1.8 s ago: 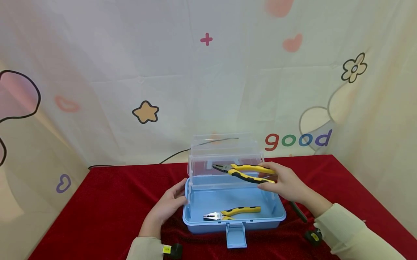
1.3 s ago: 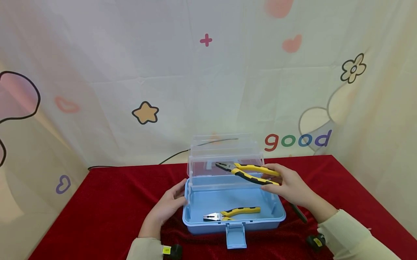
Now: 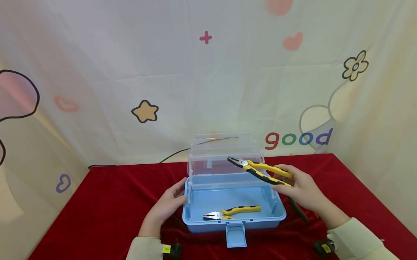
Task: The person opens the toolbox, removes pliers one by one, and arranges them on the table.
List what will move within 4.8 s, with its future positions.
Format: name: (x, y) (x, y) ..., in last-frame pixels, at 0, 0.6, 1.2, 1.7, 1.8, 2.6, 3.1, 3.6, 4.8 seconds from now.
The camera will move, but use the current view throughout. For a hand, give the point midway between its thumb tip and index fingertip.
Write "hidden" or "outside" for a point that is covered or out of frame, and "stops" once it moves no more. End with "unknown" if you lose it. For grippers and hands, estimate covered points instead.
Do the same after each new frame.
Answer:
yellow and black pliers: (259, 170) (269, 171) (279, 172) (285, 172) (286, 172) (295, 173) (301, 173) (305, 174) (316, 177)
right hand: (271, 174) (280, 176) (288, 177) (294, 177) (295, 177) (303, 180) (308, 180) (312, 181) (321, 184)

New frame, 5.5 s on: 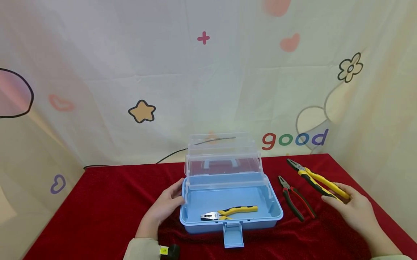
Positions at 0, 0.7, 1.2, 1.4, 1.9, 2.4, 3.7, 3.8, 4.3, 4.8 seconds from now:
yellow and black pliers: (317, 179) (318, 181) (317, 183) (316, 184) (315, 186) (312, 187) (310, 191) stops
right hand: (321, 187) (322, 188) (321, 189) (321, 189) (319, 190) (318, 189) (316, 198) (315, 199) (314, 201) (313, 202)

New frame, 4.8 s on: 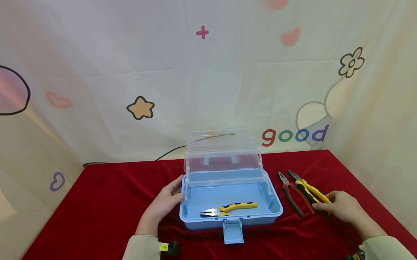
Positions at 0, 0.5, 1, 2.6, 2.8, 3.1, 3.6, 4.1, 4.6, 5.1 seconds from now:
right hand: (313, 199) (314, 197) (314, 196) (304, 186) (303, 185) (299, 185) (295, 184) (290, 184) (284, 183) (279, 183)

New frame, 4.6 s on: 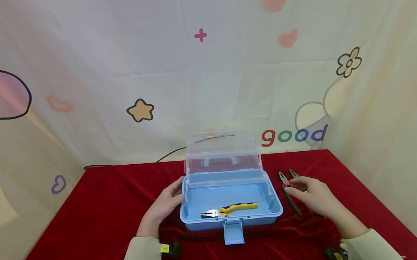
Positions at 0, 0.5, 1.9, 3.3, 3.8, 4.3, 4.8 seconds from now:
right hand: (284, 183) (278, 183) (261, 185) (246, 196) (243, 199) (242, 202) (242, 206)

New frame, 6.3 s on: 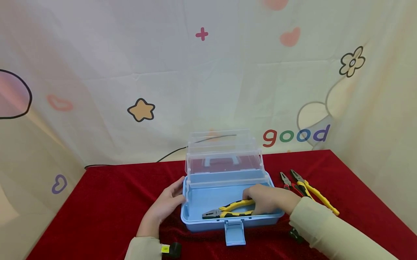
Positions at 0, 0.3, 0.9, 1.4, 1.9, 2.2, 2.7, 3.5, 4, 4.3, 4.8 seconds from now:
yellow and black pliers: (232, 209) (232, 209) (232, 205) (234, 206) (238, 202) (239, 200) (242, 199) (248, 195) (253, 191) (257, 188) (265, 184)
right hand: (247, 206) (247, 204) (244, 199) (245, 199) (249, 196) (251, 195) (255, 196) (263, 193) (267, 190) (271, 188) (278, 187)

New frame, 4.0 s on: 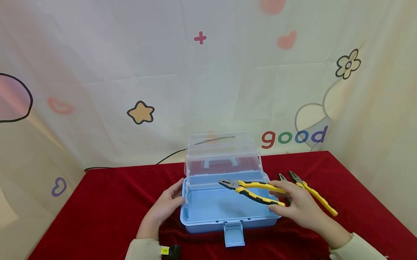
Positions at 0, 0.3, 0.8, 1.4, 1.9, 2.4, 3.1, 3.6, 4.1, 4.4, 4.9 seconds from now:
yellow and black pliers: (251, 191) (256, 188) (263, 185) (275, 183) (282, 182) (290, 180) (300, 178) (307, 177) (314, 178) (317, 179) (322, 180)
right hand: (266, 190) (269, 189) (276, 187) (286, 187) (294, 185) (300, 183) (308, 181) (314, 181) (320, 182) (323, 182) (327, 183)

